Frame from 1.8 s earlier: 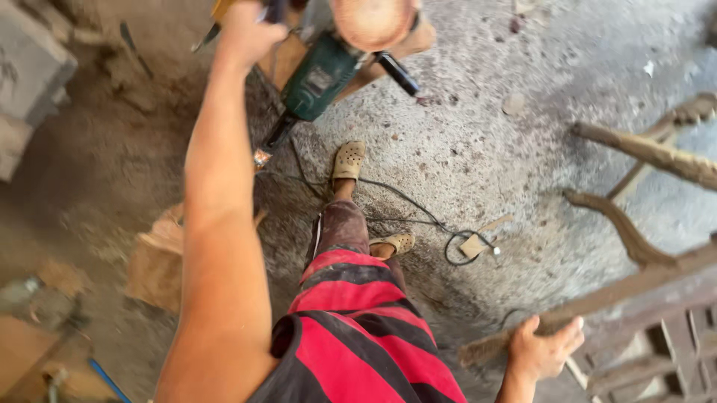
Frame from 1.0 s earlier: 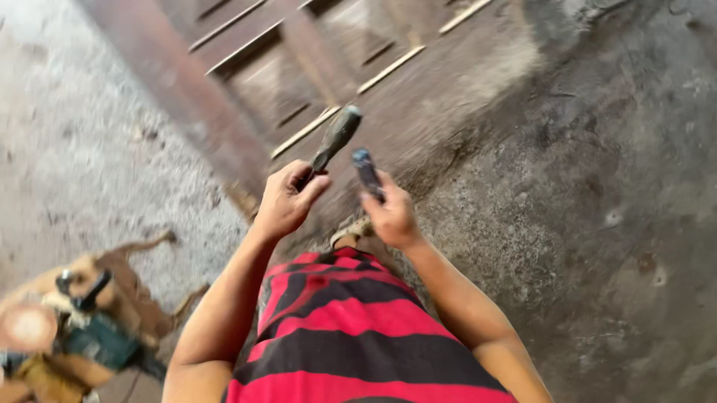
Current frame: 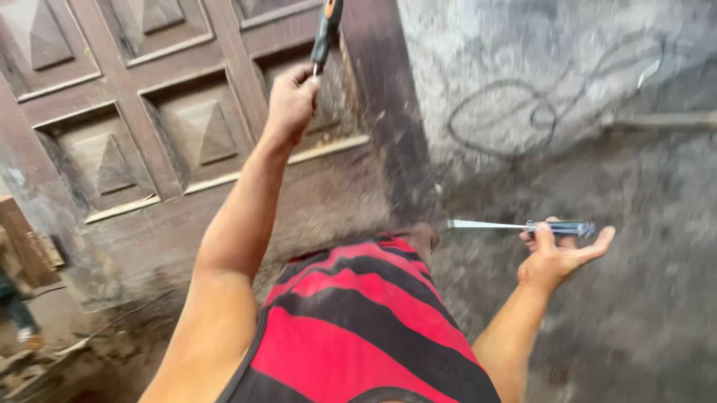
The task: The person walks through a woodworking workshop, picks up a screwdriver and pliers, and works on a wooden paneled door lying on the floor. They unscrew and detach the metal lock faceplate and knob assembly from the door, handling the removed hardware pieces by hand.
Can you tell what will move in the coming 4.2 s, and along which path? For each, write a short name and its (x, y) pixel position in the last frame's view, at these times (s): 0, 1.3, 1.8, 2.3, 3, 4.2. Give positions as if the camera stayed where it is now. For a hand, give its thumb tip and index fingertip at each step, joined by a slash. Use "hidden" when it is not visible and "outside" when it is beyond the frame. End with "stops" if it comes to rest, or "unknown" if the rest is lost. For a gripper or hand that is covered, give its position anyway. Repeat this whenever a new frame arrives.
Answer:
black and orange screwdriver: (323, 45) outside outside outside outside outside
blue-handled screwdriver: (532, 227) outside outside hidden hidden hidden
left hand: (318, 81)/(324, 76) outside outside outside outside outside
right hand: (541, 228)/(596, 230) outside outside outside outside outside

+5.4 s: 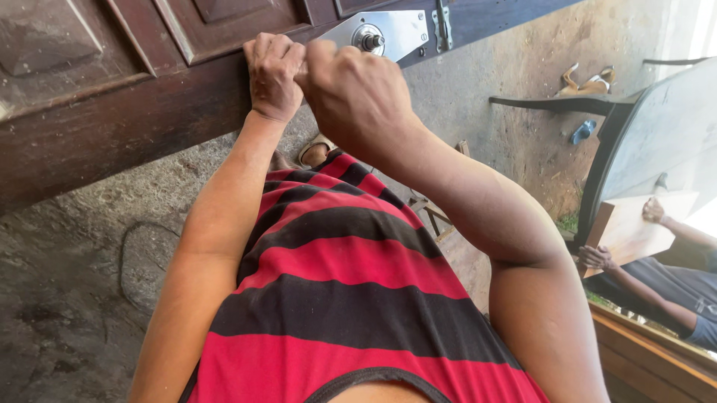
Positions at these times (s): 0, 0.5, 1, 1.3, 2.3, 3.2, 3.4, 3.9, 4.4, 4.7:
black and orange screwdriver: hidden hidden hidden hidden (316, 64) (308, 56) (298, 59) (386, 118) (418, 143) (384, 97)
left hand: (300, 55)/(302, 55) (311, 61)/(304, 55) (299, 64)/(289, 50) (295, 56)/(287, 42) (266, 55)/(260, 45) (270, 56)/(267, 51) (279, 49)/(275, 44) (297, 45)/(294, 41) (272, 29)/(264, 7) (306, 95)/(305, 70)
right hand: (310, 82)/(326, 70) (305, 79)/(309, 60) (252, 64)/(256, 39) (221, 35)/(243, 37) (351, 55)/(367, 57) (332, 68)/(357, 56) (277, 27)/outside (387, 148)/(399, 120) (439, 159)/(450, 150) (393, 105)/(404, 88)

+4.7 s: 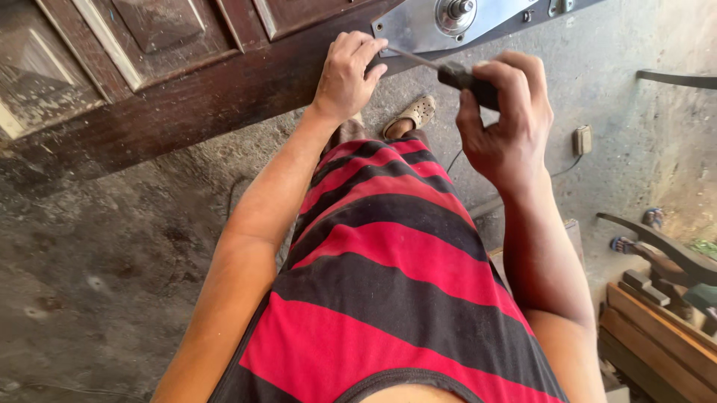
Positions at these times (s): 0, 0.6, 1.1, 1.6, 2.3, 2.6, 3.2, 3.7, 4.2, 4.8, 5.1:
black and orange screwdriver: (453, 75) (451, 44) (394, 61) hidden hidden hidden hidden hidden hidden hidden hidden
left hand: (384, 69)/(384, 42) (408, 48)/(407, 34) (383, 57)/(384, 47) outside (383, 45)/(399, 26) (382, 56)/(397, 40) (382, 49)/(399, 36) (395, 57)/(405, 46) (394, 58)/(403, 48) (391, 55)/(398, 54) (397, 57)/(397, 53)
right hand: (464, 85)/(476, 66) (460, 61)/(459, 44) (386, 94)/(383, 65) (345, 71)/(358, 51) (325, 17)/outside (357, 33)/(370, 22) (371, 34)/(373, 36) (388, 56)/(401, 52) (383, 50)/(385, 50) (384, 51)/(411, 59) (389, 57)/(405, 46)

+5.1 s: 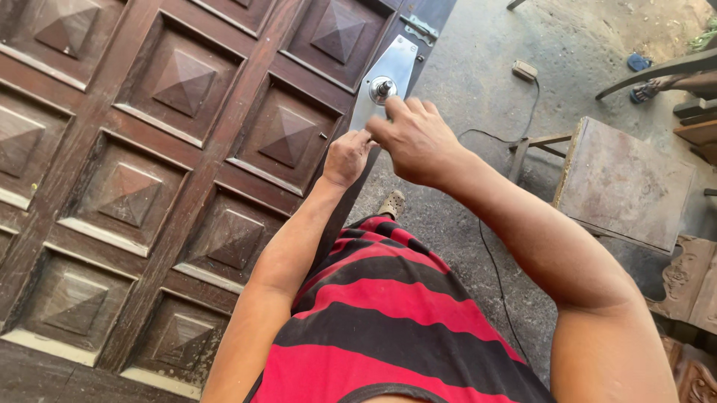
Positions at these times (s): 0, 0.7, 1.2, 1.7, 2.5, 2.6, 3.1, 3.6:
left hand: (371, 141)/(370, 139) (364, 146)/(365, 140) (367, 143)/(370, 136) (368, 139)/(368, 138) (373, 135)/(372, 134) (384, 123)/(383, 122) (357, 141)/(361, 129) (366, 142)/(366, 138)
right hand: (380, 142)/(383, 129) (382, 143)/(375, 136) (376, 134)/(378, 118) (373, 138)/(382, 120) (393, 132)/(395, 112) (419, 123)/(413, 104) (377, 120)/(373, 98) (391, 129)/(383, 114)

